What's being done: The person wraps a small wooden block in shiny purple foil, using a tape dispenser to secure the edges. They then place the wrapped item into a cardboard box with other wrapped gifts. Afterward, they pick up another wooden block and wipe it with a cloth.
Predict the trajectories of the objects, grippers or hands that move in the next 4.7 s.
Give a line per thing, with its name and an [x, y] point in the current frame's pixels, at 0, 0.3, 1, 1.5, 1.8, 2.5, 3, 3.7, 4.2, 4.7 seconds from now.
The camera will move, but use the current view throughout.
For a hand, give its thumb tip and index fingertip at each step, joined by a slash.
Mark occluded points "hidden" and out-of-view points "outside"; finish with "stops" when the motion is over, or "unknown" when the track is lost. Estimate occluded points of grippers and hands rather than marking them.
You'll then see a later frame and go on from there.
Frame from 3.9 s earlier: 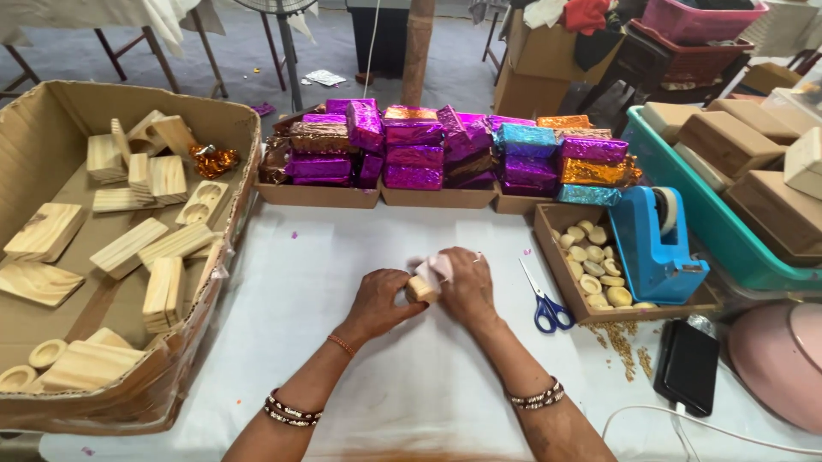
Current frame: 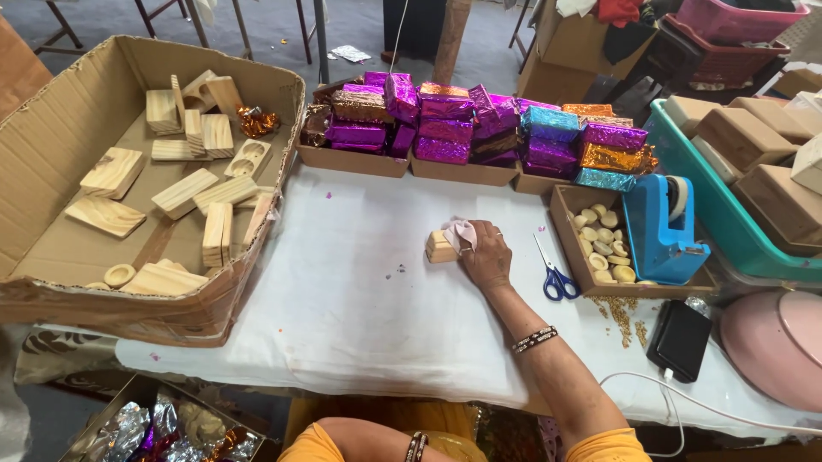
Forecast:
small wooden box with swivel lid: [441, 246] [443, 249] [444, 248] [463, 243] [441, 248] [440, 250] [445, 246] [441, 244] [426, 256] [443, 246]
pale pink cloth: [460, 234] [462, 236] [470, 231] [422, 235] [457, 227] [460, 221] [464, 225] [464, 226] [429, 234] [469, 219]
right hand: [463, 234]/[469, 224] [467, 238]/[470, 225] [473, 234]/[475, 225] [423, 244]/[427, 230] [458, 225]/[462, 230] [460, 217]/[468, 217] [472, 220]/[467, 224] [463, 232]/[463, 223] [423, 245]/[436, 219] [475, 221]/[477, 216]

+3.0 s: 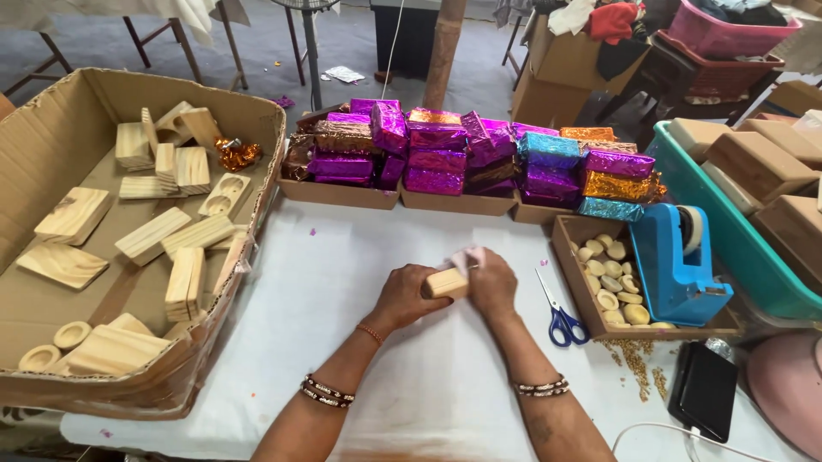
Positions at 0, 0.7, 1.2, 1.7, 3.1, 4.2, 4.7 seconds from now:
small wooden box with swivel lid: [446, 284] [442, 281] [426, 293] [444, 283] [450, 276] hidden [442, 288]
pale pink cloth: [466, 259] [466, 261] [429, 274] [471, 253] [483, 251] [424, 274] [458, 260]
left hand: [450, 304]/[439, 281] [438, 274]/[435, 269] [447, 310]/[428, 270] [449, 302]/[431, 272] [448, 301]/[437, 274] [437, 296]/[434, 281] [444, 281]/[436, 277]
right hand: [474, 254]/[469, 258] [465, 267]/[465, 257] [422, 285]/[436, 257] [478, 256]/[480, 250] [484, 252]/[478, 261] [430, 283]/[430, 263] [454, 260]/[466, 250]

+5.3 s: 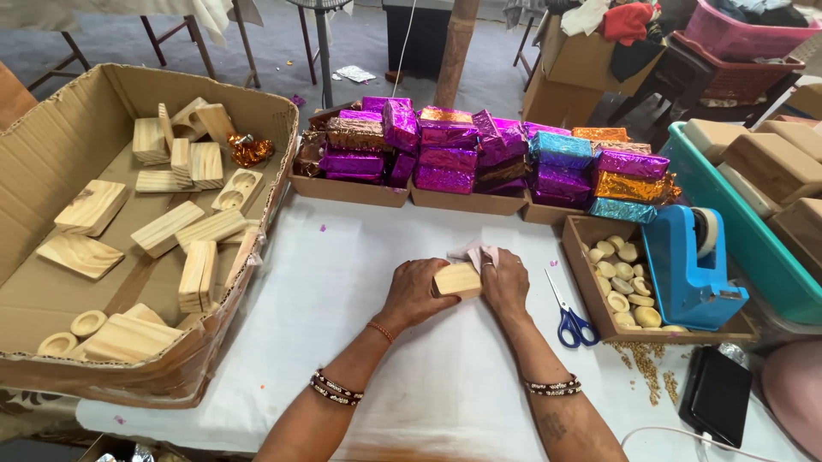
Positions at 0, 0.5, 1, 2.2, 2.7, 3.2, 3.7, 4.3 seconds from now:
small wooden box with swivel lid: [457, 280] [440, 282] hidden [458, 275] [457, 275] [443, 284] [443, 283] [447, 277]
pale pink cloth: [477, 254] [446, 266] [445, 272] [484, 251] [486, 251] [443, 261] [448, 258] [468, 251]
left hand: [458, 304]/[446, 265] [455, 303]/[440, 270] [453, 296]/[438, 274] [456, 296]/[446, 264] [454, 297]/[438, 281] [445, 282]/[439, 270] [452, 299]/[441, 266] [451, 279]/[442, 265]
right hand: [489, 260]/[488, 254] [452, 277]/[450, 253] [436, 280]/[449, 257] [490, 250]/[498, 246] [482, 251]/[485, 250] [448, 274]/[451, 256] [446, 268]/[458, 247] [463, 257]/[480, 245]

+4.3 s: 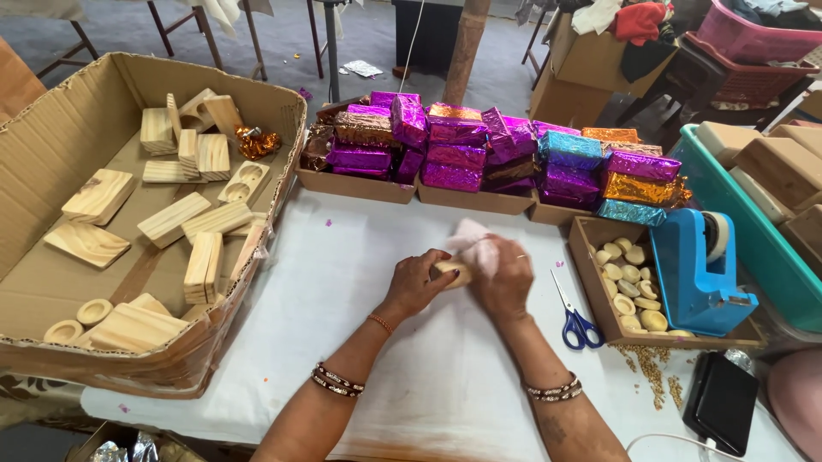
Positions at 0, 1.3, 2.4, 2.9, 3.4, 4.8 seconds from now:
small wooden box with swivel lid: [452, 272] [461, 266] [451, 278] [457, 273] [463, 269] [432, 251]
pale pink cloth: [474, 246] [492, 246] [464, 258] [442, 256] [494, 248] [458, 259]
left hand: [457, 274]/[448, 260] [459, 287]/[440, 274] [458, 281]/[438, 278] [453, 282]/[443, 270] [458, 282]/[449, 256] [411, 234]/[417, 229]
right hand: [469, 252]/[487, 240] [496, 249]/[503, 236] [464, 256]/[467, 253] [431, 279]/[443, 251] [498, 244]/[496, 247] [434, 276]/[457, 239]

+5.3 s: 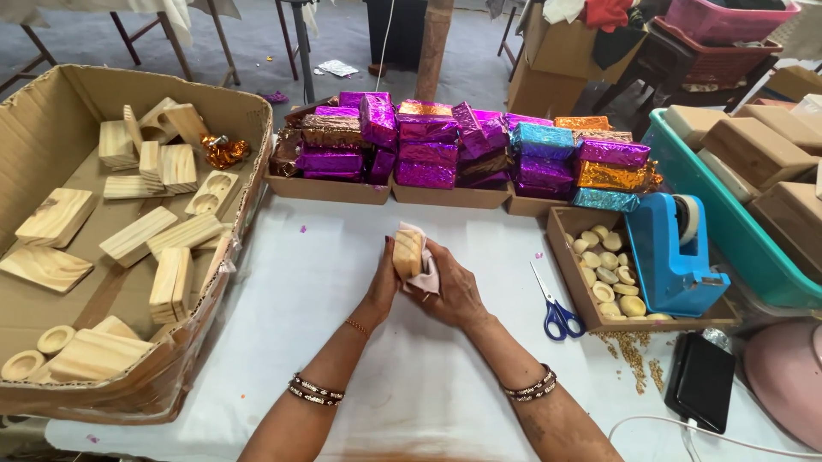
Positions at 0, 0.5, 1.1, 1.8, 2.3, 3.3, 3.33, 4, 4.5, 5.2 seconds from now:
pale pink cloth: [424, 269] [435, 262] [452, 250] [432, 244] [433, 244] [440, 287] [440, 288] [420, 288] [468, 228] [427, 284]
left hand: [387, 239]/[413, 237] [405, 243]/[416, 245] [376, 233]/[404, 238] [398, 243]/[422, 250] [402, 248]/[417, 255] [419, 259]/[422, 256] [418, 258]/[421, 256] [408, 246]/[415, 252] [407, 244]/[419, 254] [393, 240]/[406, 247]
right hand: [403, 287]/[424, 237] [421, 278]/[440, 237] [445, 254]/[460, 237] [414, 276]/[415, 264] [426, 271]/[430, 265] [438, 268]/[430, 261] [439, 268]/[430, 258] [414, 293]/[406, 288] [470, 254]/[468, 243] [437, 284]/[429, 265]

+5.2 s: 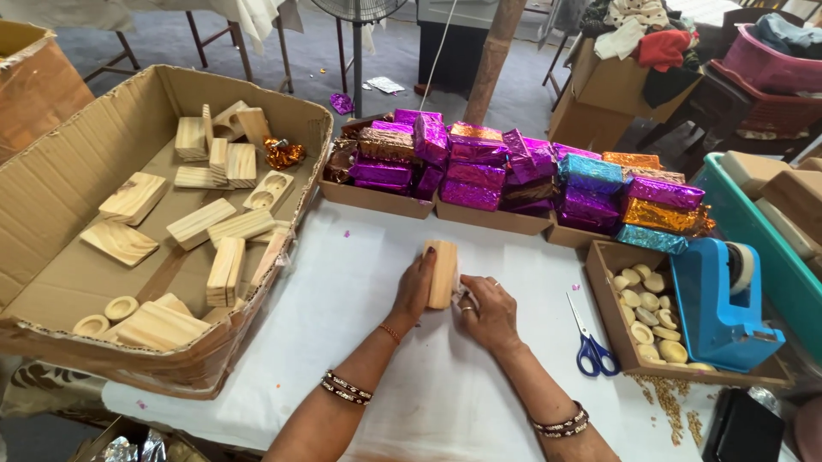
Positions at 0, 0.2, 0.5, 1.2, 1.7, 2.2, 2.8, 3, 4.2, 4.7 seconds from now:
small wooden box with swivel lid: [441, 273] [439, 276] [447, 310] [458, 293] [472, 304] [448, 270] [466, 281] [468, 288] [461, 298] [461, 297]
pale pink cloth: [461, 296] [457, 262] [457, 264] [455, 279] [505, 256] [532, 265] stops
left hand: [431, 250]/[442, 258] [430, 250]/[448, 258] [457, 268]/[470, 284] [453, 277]/[465, 278] [469, 276]/[482, 295] [432, 249]/[452, 258] [451, 260]/[479, 278] [455, 265]/[483, 282] [449, 278]/[440, 260] [451, 278]/[445, 260]
right hand: [470, 298]/[464, 279] [473, 287]/[468, 271] [456, 289]/[452, 267] [442, 303]/[439, 281] [517, 259]/[510, 260] [443, 297]/[456, 258] [498, 262]/[502, 242] [498, 262]/[503, 242] [497, 270]/[497, 262] [619, 272]/[631, 268]

